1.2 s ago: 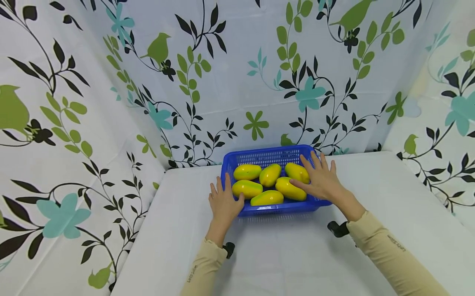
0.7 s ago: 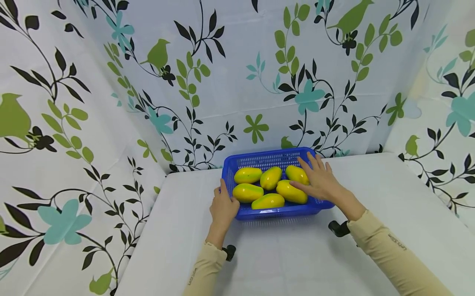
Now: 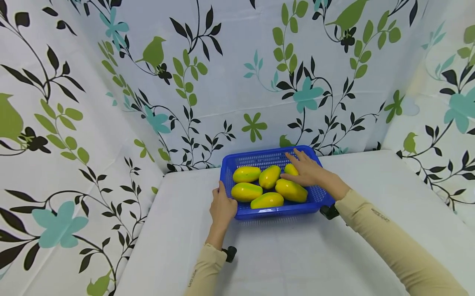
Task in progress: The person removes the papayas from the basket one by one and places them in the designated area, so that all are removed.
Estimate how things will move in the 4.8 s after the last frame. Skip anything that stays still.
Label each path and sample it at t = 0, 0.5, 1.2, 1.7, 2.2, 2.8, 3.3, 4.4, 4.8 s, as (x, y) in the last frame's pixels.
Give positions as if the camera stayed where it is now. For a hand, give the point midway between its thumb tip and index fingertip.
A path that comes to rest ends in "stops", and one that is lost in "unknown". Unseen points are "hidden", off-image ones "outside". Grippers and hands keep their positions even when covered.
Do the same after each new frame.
yellow papaya: (292, 170) (292, 170) (291, 172) (290, 173) (293, 174) (297, 151) (328, 138) (329, 165) (329, 165)
right hand: (280, 164) (280, 166) (285, 173) (286, 174) (287, 172) (295, 153) (324, 143) (327, 167) (327, 160)

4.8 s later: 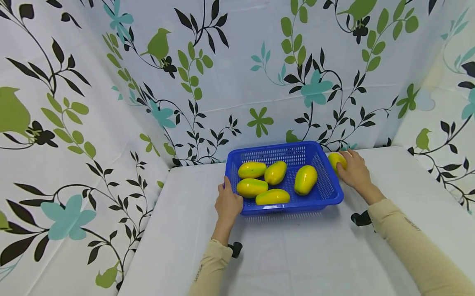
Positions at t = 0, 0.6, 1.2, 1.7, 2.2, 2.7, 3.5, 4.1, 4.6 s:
yellow papaya: (305, 180) (305, 180) (305, 180) (305, 180) (305, 180) (293, 182) (305, 160) (348, 155) (350, 168)
right hand: (335, 157) (315, 141) (290, 157) unknown

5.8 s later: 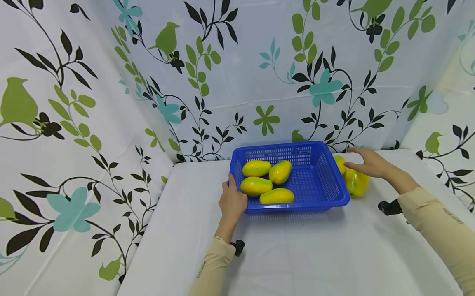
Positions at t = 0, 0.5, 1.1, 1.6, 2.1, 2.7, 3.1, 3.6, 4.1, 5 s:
yellow papaya: (280, 172) (280, 172) (280, 172) (280, 172) (276, 173) (278, 168) (285, 165) (305, 160) (329, 157) (377, 175)
right hand: (341, 158) (307, 151) (271, 160) (268, 164) (266, 170) (269, 168) (277, 165) (296, 162) (321, 157) (365, 174)

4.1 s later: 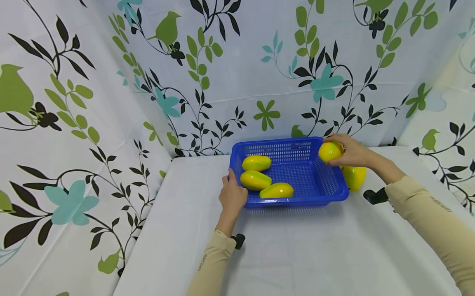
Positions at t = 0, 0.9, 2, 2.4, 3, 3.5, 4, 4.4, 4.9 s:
yellow papaya: (330, 152) (377, 170) (375, 180) stops
right hand: (321, 153) (364, 170) (357, 170) (333, 158) (289, 165) (274, 179) (263, 189) (265, 192) (267, 185)

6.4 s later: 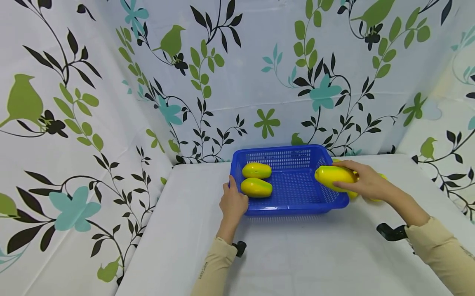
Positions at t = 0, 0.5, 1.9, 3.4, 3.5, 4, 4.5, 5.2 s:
yellow papaya: (336, 177) (367, 193) (364, 208) stops
right hand: (329, 174) (360, 188) (357, 194) (264, 169) (260, 170) (250, 172) (245, 179) (245, 187)

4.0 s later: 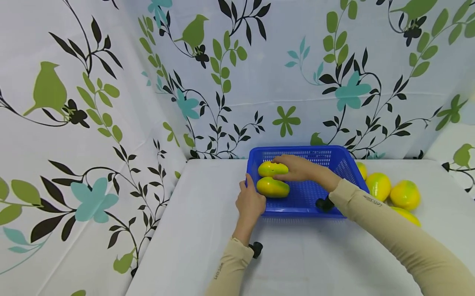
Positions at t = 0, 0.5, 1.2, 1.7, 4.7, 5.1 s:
yellow papaya: (273, 187) (273, 187) (272, 189) (279, 173) (383, 171) (384, 172)
right hand: (268, 171) (262, 179) (262, 186) (271, 172) (373, 160) (351, 143)

